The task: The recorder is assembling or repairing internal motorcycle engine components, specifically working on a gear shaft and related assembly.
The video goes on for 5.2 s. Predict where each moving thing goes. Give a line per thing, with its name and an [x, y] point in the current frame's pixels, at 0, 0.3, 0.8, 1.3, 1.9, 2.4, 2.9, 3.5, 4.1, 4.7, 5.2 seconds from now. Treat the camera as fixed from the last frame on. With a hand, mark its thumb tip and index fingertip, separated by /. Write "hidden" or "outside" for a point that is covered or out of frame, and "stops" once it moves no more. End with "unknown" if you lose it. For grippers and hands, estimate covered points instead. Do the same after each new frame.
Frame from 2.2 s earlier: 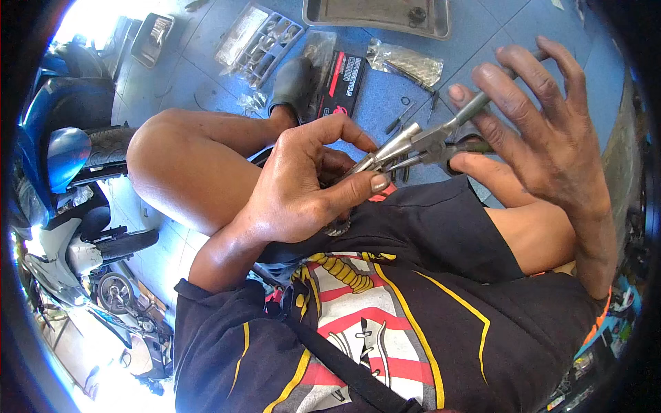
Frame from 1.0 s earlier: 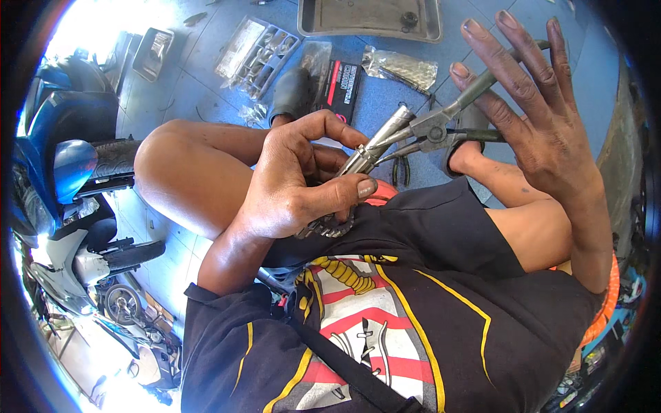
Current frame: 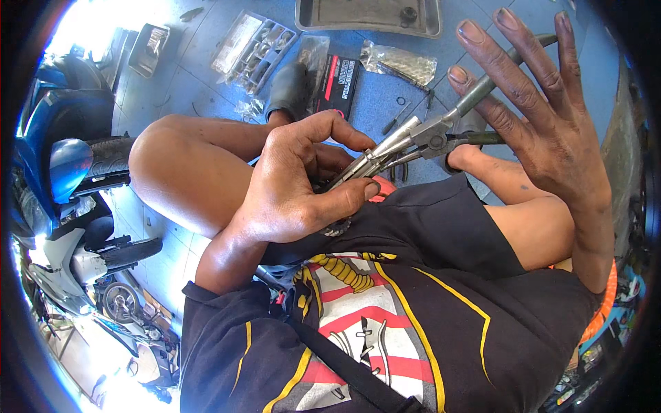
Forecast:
steel shaft with gear: [367, 165] [370, 170] [368, 171] [367, 163] [364, 155] [365, 161] [368, 163] [368, 157] [340, 103] [187, 76] [123, 56]
circlip pliers: [438, 139] [441, 142] [439, 140] [452, 160] [440, 116] [441, 137] [457, 142] [469, 126] hidden hidden [365, 150]
left hand: [373, 189]/[366, 151] [375, 193]/[368, 155] [373, 197]/[365, 159] [374, 191]/[359, 151] [377, 186]/[356, 151] [371, 182]/[356, 153] [375, 188]/[360, 158] [371, 192]/[364, 150] [300, 95]/[356, 74] [112, 159]/[164, 24] [80, 66]/[99, 36]
right hand: [479, 160]/[455, 85] [482, 160]/[458, 92] [476, 153]/[449, 87] [479, 153]/[453, 93] [475, 146]/[450, 96] [492, 147]/[472, 109] [490, 143]/[471, 114] [474, 125]/[449, 85] [387, 189]/[407, 119] [404, 88]/[417, 59] [376, 158]/[377, 153]

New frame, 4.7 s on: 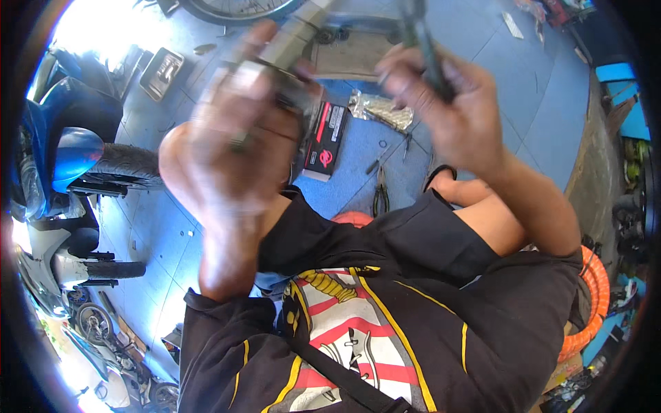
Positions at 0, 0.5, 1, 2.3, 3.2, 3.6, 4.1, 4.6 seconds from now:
steel shaft with gear: [277, 64] [190, 50] [211, 20] outside [249, 6] [237, 9] outside outside
circlip pliers: [423, 41] [353, 185] [343, 198] stops
small green-handled screwdriver: [407, 146] [407, 146] [412, 134] outside [293, 5] [192, 33] [164, 36] [157, 35]
left hand: [221, 86]/[260, 33] [157, 39]/[177, 25] [159, 44]/outside [212, 48]/outside [169, 31]/[222, 24] [156, 37]/[221, 31] [150, 41]/[219, 37] [174, 38]/[208, 38]
right hand: [387, 101]/[395, 84] [362, 197]/[363, 192] [405, 151]/[416, 136] unknown

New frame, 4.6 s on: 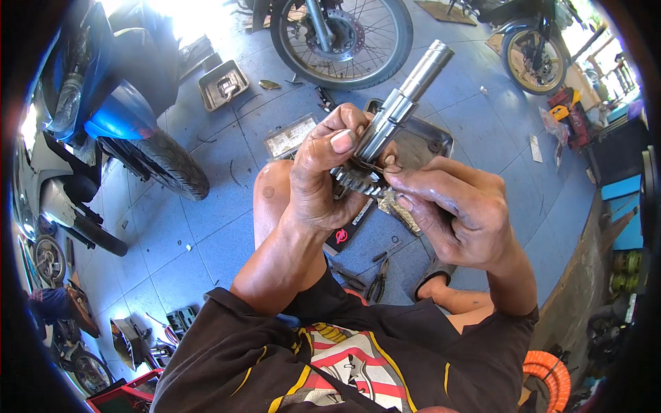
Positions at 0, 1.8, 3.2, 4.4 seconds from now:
steel shaft with gear: [386, 124] [407, 122] [399, 127] [392, 151]
small green-handled screwdriver: [386, 174] [419, 159] [414, 183] [442, 141]
left hand: [338, 132]/[351, 140] [392, 191]/[380, 101] [407, 165]/[394, 121] [327, 137]/[398, 119]
right hand: [410, 196]/[398, 170] [414, 178]/[432, 132] [416, 170]/[419, 130] [456, 153]/[448, 134]

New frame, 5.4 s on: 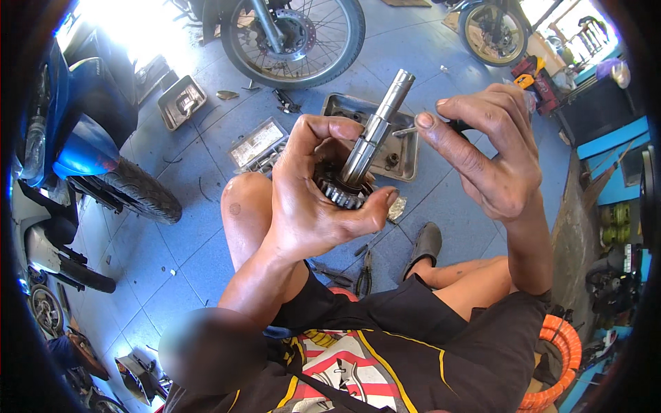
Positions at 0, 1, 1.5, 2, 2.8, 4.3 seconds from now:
steel shaft with gear: [368, 145] [379, 201] [379, 207] [388, 188] [382, 177] [371, 174]
small green-handled screwdriver: [434, 127] hidden hidden [448, 161] [438, 152] [436, 149]
left hand: [392, 193]/[354, 133] [387, 211]/[385, 167] [389, 218]/[389, 175] [398, 227]/[379, 173] [396, 213]/[373, 162] [356, 201]/[359, 156]
right hand: [439, 144]/[426, 123] [433, 196]/[415, 176] [425, 215]/[415, 193] [450, 182]/[442, 175] [450, 189]/[441, 164] [445, 180]/[438, 161]

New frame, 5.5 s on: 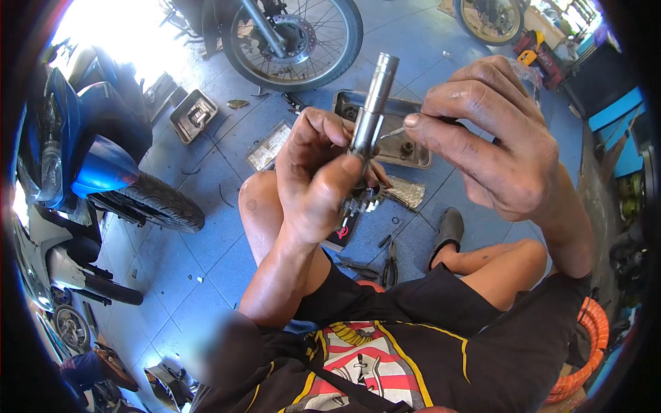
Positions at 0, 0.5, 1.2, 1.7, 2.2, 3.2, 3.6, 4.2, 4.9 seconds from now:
steel shaft with gear: [366, 134] [385, 170] [387, 189] [354, 146] [376, 136] [398, 140] [399, 147] [388, 154] [398, 162]
small green-handled screwdriver: [423, 124] [424, 143] [438, 141] [447, 140] [412, 179] [438, 138] [441, 134] [414, 148] [439, 132]
left hand: [360, 158]/[340, 136] [409, 192]/[368, 139] [410, 199]/[387, 151] [330, 129]/[367, 131] [339, 120]/[374, 125] [363, 134]/[408, 147] [368, 135]/[409, 153] [370, 145]/[392, 165] [379, 151]/[404, 169]
right hand: [444, 159]/[426, 126] [440, 174]/[418, 144] [428, 186]/[421, 166] [476, 144]/[459, 128] [396, 184]/[406, 154] [449, 147]/[448, 123] [444, 141]/[449, 124] [430, 140]/[439, 131] [436, 141]/[446, 124]

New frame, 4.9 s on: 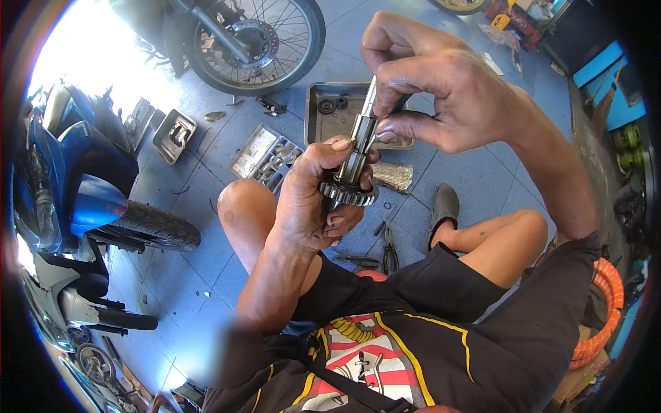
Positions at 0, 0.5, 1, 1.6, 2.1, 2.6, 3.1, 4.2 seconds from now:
steel shaft with gear: [357, 153] [352, 154] [348, 152] [351, 140] [300, 111] [279, 106] [219, 124] [206, 139]
small green-handled screwdriver: [393, 114] [381, 124] [384, 127] [394, 114] [355, 187] [339, 163] [305, 178] [295, 192]
left hand: [334, 145]/[367, 159] [332, 145]/[356, 157] [320, 145]/[355, 157] [313, 136]/[338, 138] [244, 124]/[285, 120] [210, 137]/[258, 113] [158, 236]/[210, 136] [157, 260]/[195, 173]
right hand: [392, 124]/[397, 104] [387, 144]/[393, 120] [387, 139]/[396, 117] [400, 120]/[405, 95] [305, 181]/[316, 122] [275, 178]/[300, 111] [243, 195]/[252, 125] [237, 210]/[237, 162]

